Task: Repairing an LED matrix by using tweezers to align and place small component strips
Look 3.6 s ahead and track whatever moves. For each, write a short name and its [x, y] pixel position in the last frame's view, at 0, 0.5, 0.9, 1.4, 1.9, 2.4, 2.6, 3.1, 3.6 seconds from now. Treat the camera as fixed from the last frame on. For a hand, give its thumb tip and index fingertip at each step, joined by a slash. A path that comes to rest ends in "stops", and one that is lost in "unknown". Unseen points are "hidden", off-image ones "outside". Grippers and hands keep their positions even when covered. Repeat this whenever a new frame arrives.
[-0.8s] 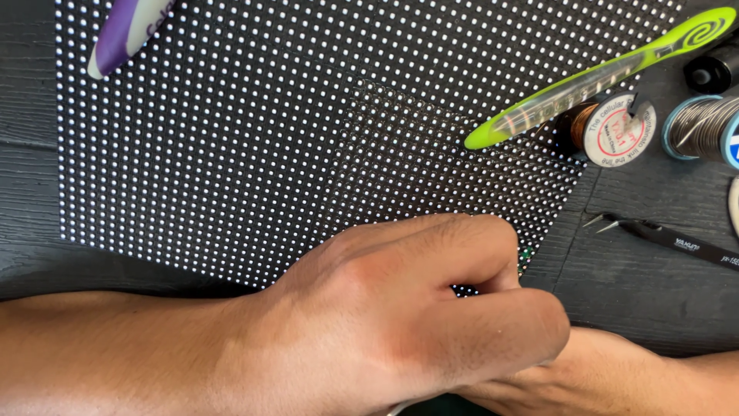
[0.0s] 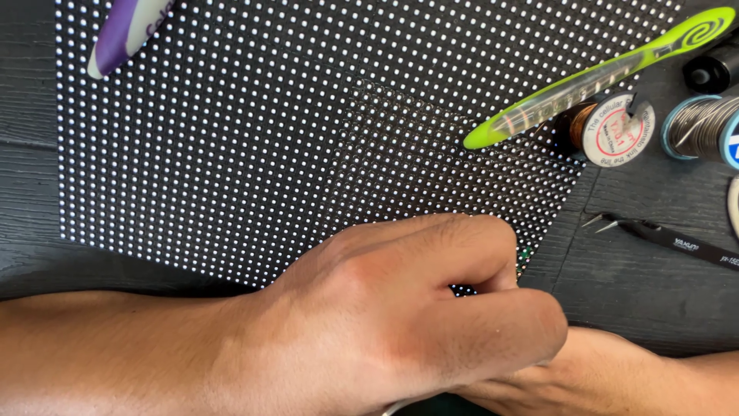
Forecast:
left hand: [512, 333]/[460, 321] [509, 335]/[450, 312] [534, 316]/[460, 319] [483, 338]/[467, 323] [524, 320]/[456, 319] [524, 320]/[452, 316] [529, 321]/[454, 320] [493, 348]/[471, 319] [523, 327]/[465, 321]

